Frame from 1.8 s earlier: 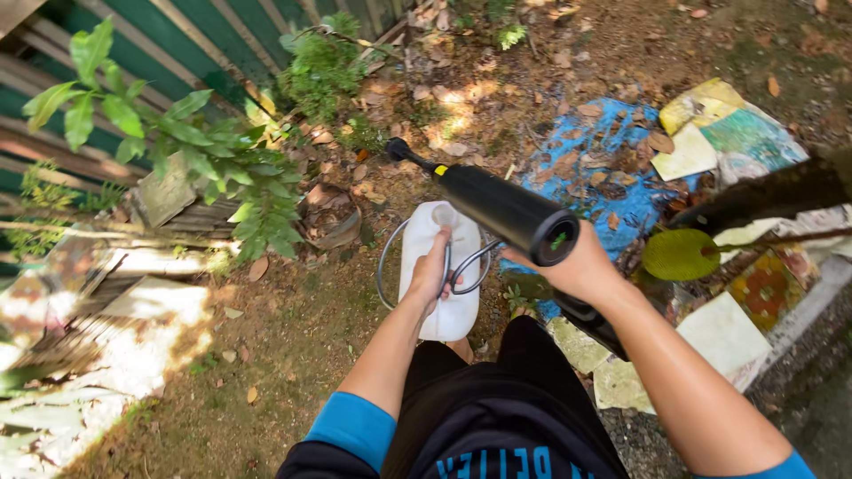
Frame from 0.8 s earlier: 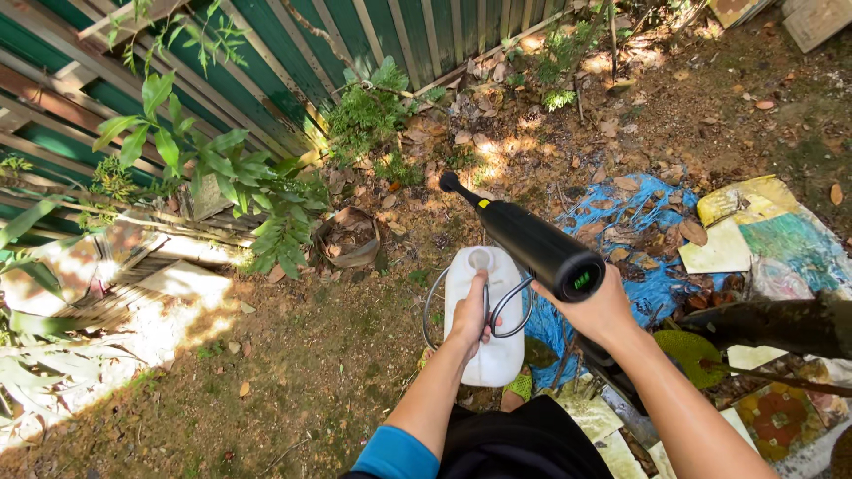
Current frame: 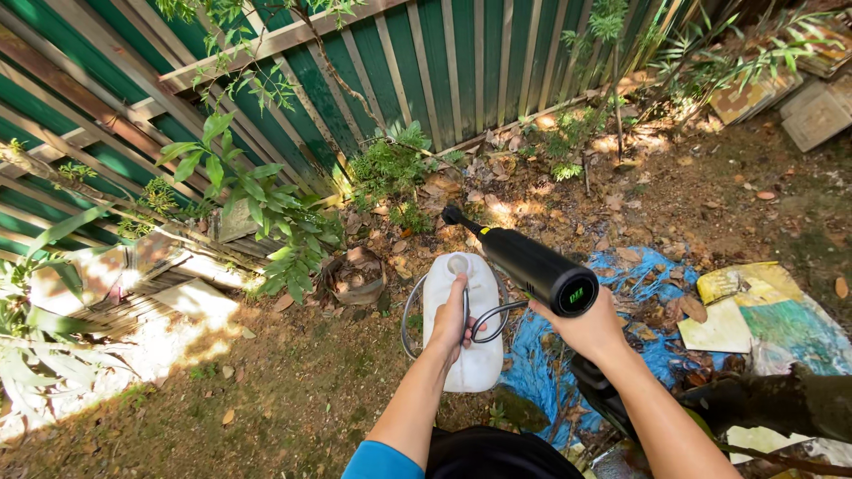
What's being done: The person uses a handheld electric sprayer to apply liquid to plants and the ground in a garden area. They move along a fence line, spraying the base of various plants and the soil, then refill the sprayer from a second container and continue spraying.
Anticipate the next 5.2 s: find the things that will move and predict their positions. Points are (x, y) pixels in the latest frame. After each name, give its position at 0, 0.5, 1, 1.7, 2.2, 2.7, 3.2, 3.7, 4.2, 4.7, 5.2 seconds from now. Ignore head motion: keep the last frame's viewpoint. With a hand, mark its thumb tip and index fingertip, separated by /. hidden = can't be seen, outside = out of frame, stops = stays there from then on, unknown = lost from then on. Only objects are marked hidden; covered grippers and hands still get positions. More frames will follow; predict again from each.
black cordless sprayer gun: (535, 269) (523, 280) (507, 264) (459, 213) (465, 184) (492, 136) (495, 120) (470, 121) (459, 122) (494, 115) (522, 90)
white plastic jerrycan: (462, 322) (459, 345) (451, 323) (416, 271) (433, 248) (484, 213) (503, 199) (475, 187) (466, 189) (512, 161) (544, 146)
left hand: (460, 274)/(478, 308) (451, 294)/(470, 320) (454, 278)/(467, 317) (433, 234)/(446, 273) (439, 210)/(455, 238) (475, 184)/(498, 210) (480, 171)/(507, 190) (456, 159)/(484, 176) (449, 160)/(477, 178) (482, 146)/(512, 157) (514, 126)/(536, 137)
right hand: (535, 308)/(559, 289) (523, 320)/(539, 305) (509, 300)/(526, 295) (460, 237)/(476, 218) (472, 205)/(484, 200) (503, 153)/(507, 150) (509, 135)/(512, 131) (487, 132)/(489, 127) (476, 130)/(463, 116) (517, 122)/(513, 117) (546, 98)/(547, 95)

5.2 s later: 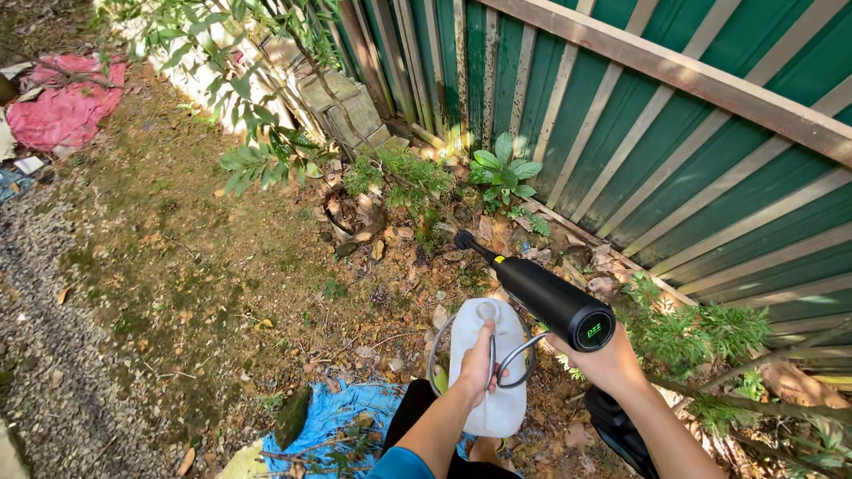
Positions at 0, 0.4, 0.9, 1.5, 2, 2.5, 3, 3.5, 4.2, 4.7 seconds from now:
black cordless sprayer gun: (550, 301) (535, 314) (497, 311) (507, 340) (518, 364) (541, 393) outside outside outside outside
white plastic jerrycan: (487, 366) (471, 372) (440, 362) (444, 376) (455, 399) (464, 409) outside outside outside outside
left hand: (489, 315)/(508, 348) (472, 322)/(489, 351) (440, 312)/(459, 348) (451, 329)/(464, 363) (462, 350)/(463, 399) (484, 369)/(486, 415) (587, 468)/outside outside outside outside
right hand: (549, 340)/(567, 337) (536, 356)/(553, 343) (494, 350)/(515, 326) (497, 378)/(521, 362) (506, 404)/(532, 399) (532, 431)/(543, 420) outside outside outside outside

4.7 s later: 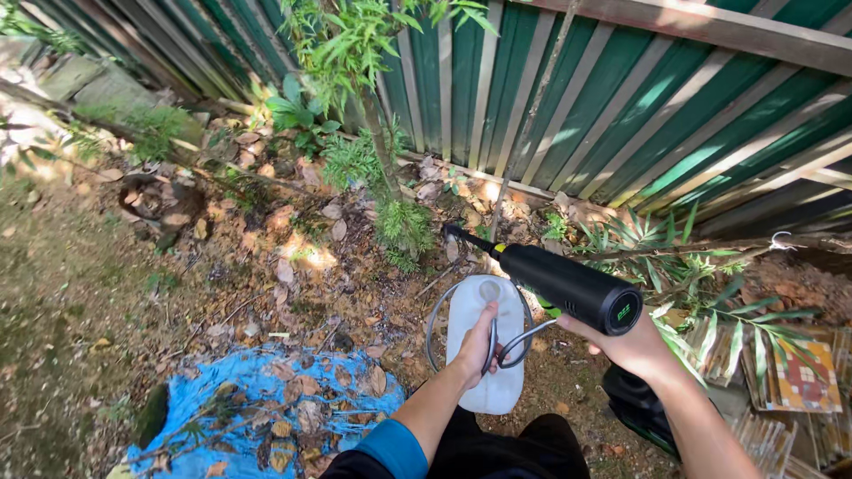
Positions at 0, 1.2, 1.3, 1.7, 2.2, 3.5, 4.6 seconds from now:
black cordless sprayer gun: (566, 286) (624, 422) (625, 418) (625, 400) (577, 390) (577, 365) (612, 372)
white plastic jerrycan: (485, 343) outside outside (522, 460) (480, 436) (449, 433) (520, 430)
left hand: (493, 297)/(501, 339) (524, 422)/(556, 454) (523, 421)/(554, 454) (513, 408)/(535, 441) (477, 391)/(493, 426) (452, 380)/(464, 421) (522, 396)/(515, 414)
right hand: (560, 320)/(570, 308) (621, 470)/(636, 425) (617, 468)/(635, 422) (605, 442)/(617, 434) (568, 436)/(585, 422) (568, 407)/(579, 398) (608, 414)/(618, 402)

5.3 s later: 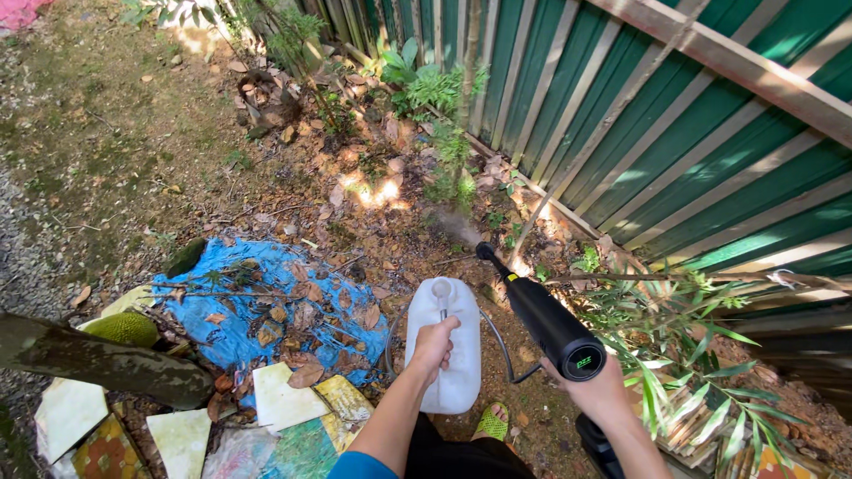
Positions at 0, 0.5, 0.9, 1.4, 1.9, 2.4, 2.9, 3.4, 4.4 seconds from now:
black cordless sprayer gun: (551, 326) (532, 300) (539, 293) (551, 334) (576, 322) (587, 349) (614, 308) (596, 305) (527, 325)
white plastic jerrycan: (442, 345) (414, 313) (422, 302) (443, 324) (457, 322) (478, 326) (480, 301) (467, 284) (433, 333)
left hand: (462, 316)/(455, 331) (442, 291)/(432, 309) (451, 281)/(441, 297) (464, 304)/(454, 319) (474, 293)/(464, 310) (491, 293)/(481, 310) (494, 271)/(486, 288) (484, 253)/(474, 272) (451, 303)/(444, 321)
right hand: (537, 360)/(556, 357) (518, 333)/(540, 329) (523, 323)/(549, 316) (547, 366)/(565, 359) (578, 361)/(592, 358) (584, 380)/(597, 380) (603, 351)/(619, 333) (586, 340)/(602, 326) (524, 358)/(540, 357)

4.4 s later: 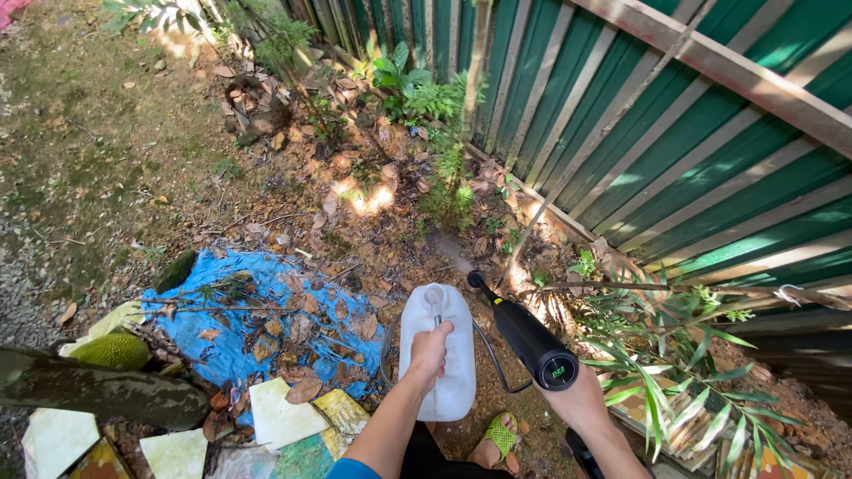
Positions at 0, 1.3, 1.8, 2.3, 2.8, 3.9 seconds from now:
black cordless sprayer gun: (532, 341) (560, 348) (621, 454) outside outside outside
white plastic jerrycan: (437, 351) (422, 319) (433, 380) outside outside outside
left hand: (454, 320)/(448, 339) (446, 293)/(438, 310) (456, 343)/(445, 369) (484, 435)/(463, 459) outside outside
right hand: (531, 376)/(546, 373) (540, 378)/(561, 378) outside outside outside outside

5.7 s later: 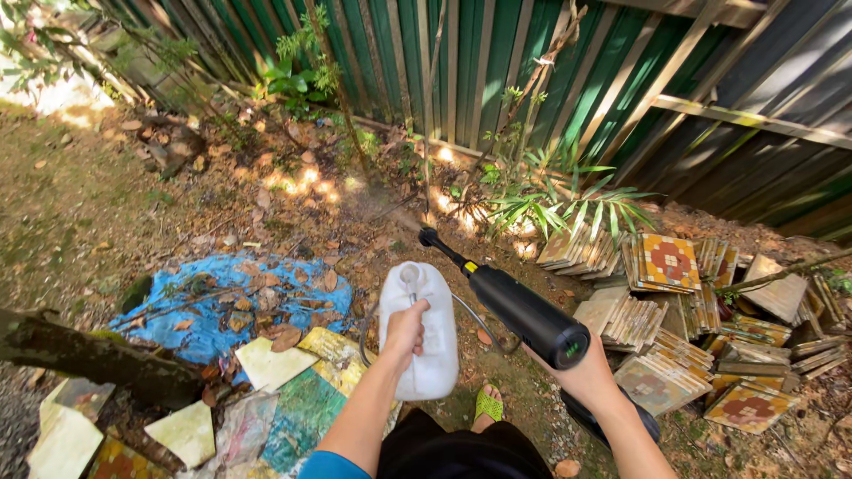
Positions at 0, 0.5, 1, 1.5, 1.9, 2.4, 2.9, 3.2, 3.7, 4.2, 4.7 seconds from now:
black cordless sprayer gun: (524, 314) (552, 400) (575, 462) outside outside outside outside (625, 456) (594, 403) (643, 424) (672, 418)
white plastic jerrycan: (418, 330) (426, 371) (444, 405) (500, 423) (543, 441) (546, 478) (526, 455) (510, 424) (484, 368) (507, 353) (544, 355)
left hand: (428, 299)/(420, 319) (452, 348)/(440, 366) (475, 388)/(460, 401) (532, 401)/(515, 412) (576, 423)/(556, 435) (574, 449)/(557, 462) (549, 426)/(532, 441) (527, 394)/(515, 409) (507, 349)/(495, 362) (535, 343)/(519, 351) (575, 342)/(558, 351)
right hand: (527, 350)/(544, 334) (537, 440)/(567, 427) outside outside outside outside outside outside (583, 437)/(605, 439) (620, 451)/(653, 461) (649, 448)/(685, 457)

